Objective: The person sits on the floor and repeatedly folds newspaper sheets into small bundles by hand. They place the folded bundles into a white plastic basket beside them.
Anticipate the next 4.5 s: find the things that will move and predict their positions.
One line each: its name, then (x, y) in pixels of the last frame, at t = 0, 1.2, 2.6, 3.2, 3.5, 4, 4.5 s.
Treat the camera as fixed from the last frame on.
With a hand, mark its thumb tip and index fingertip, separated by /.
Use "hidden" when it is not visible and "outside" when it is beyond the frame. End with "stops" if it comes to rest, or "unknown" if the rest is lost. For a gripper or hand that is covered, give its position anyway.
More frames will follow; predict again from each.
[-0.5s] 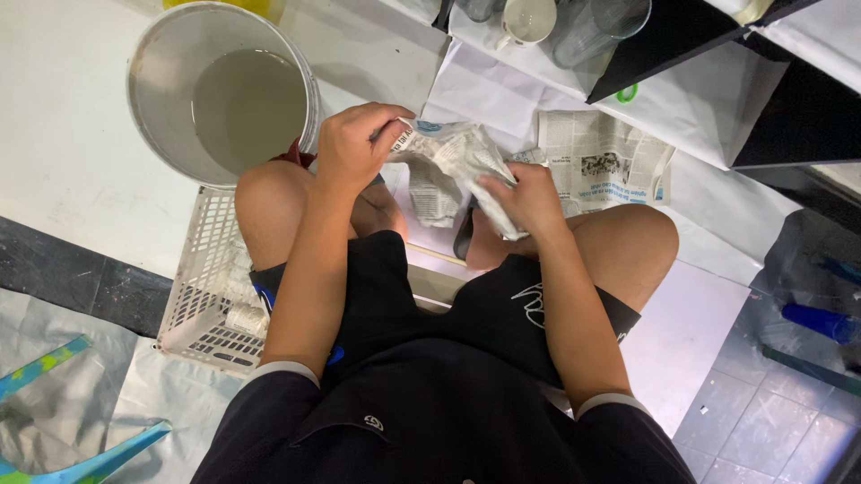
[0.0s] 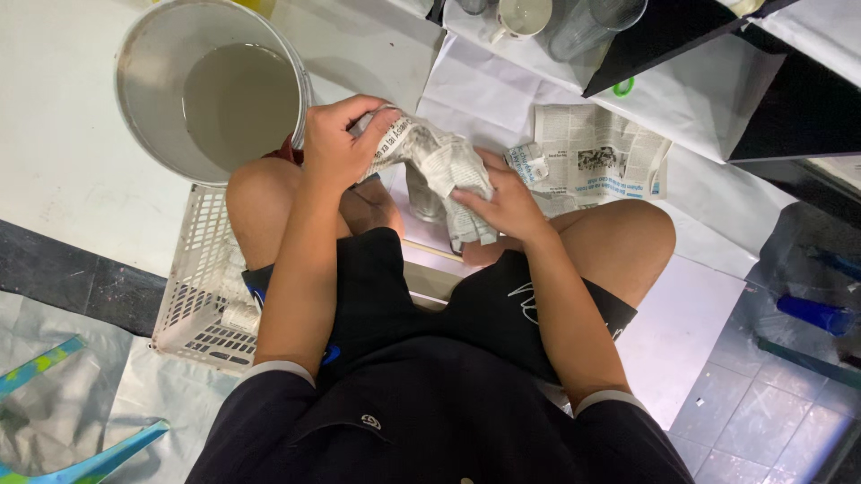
newspaper sheet with blue droplet logo: (439, 161) (450, 124) (456, 197) (461, 144) (460, 149) (466, 142) (449, 135)
left hand: (393, 112)/(388, 106) (434, 128)/(429, 119) (449, 175)/(458, 166) (445, 140)/(441, 124) (438, 130)/(436, 127) (466, 162)/(466, 133) (435, 129)/(444, 117)
right hand: (456, 194)/(458, 170) (484, 175)/(490, 153) (554, 174)/(516, 118) (507, 151)/(509, 131) (505, 156)/(511, 137) (516, 170)/(523, 128) (461, 201)/(467, 166)

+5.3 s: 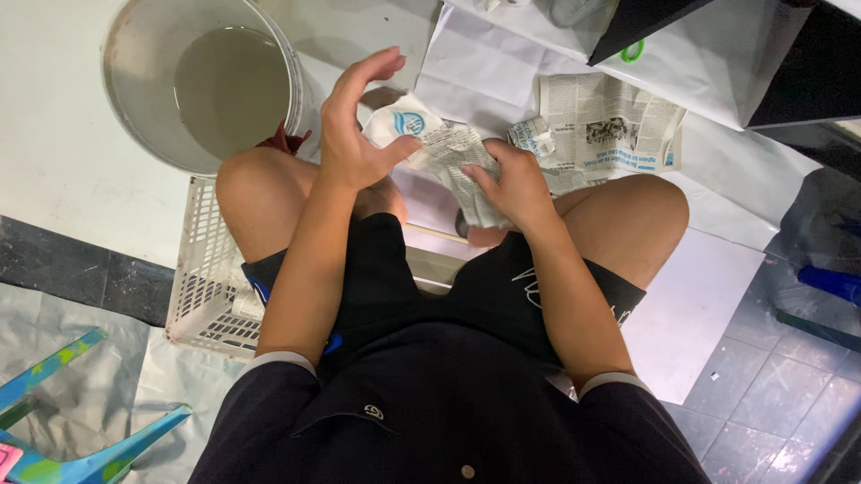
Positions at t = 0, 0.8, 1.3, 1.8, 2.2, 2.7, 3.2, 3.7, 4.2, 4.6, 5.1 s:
newspaper sheet with blue droplet logo: (441, 151) (454, 161) (466, 177) (479, 110) (470, 159) (479, 161) (478, 169) (490, 164) (481, 122) (468, 153) (482, 155)
left hand: (425, 136)/(393, 58) (435, 147)/(431, 129) (438, 155)/(426, 131) (464, 131)/(464, 108) (456, 148)/(459, 129) (441, 131)/(454, 100) (456, 126)/(454, 130) (475, 148)/(475, 136) (461, 135)/(461, 122) (451, 155)/(457, 151) (467, 163)/(479, 116)
right hand: (465, 169)/(480, 154) (485, 151)/(487, 142) (502, 162)/(518, 153) (497, 142)/(519, 103) (486, 151)/(488, 132) (491, 136)/(502, 99) (505, 130)/(503, 131) (528, 111)/(523, 104) (494, 141)/(491, 133) (503, 132)/(501, 115) (496, 141)/(506, 106)

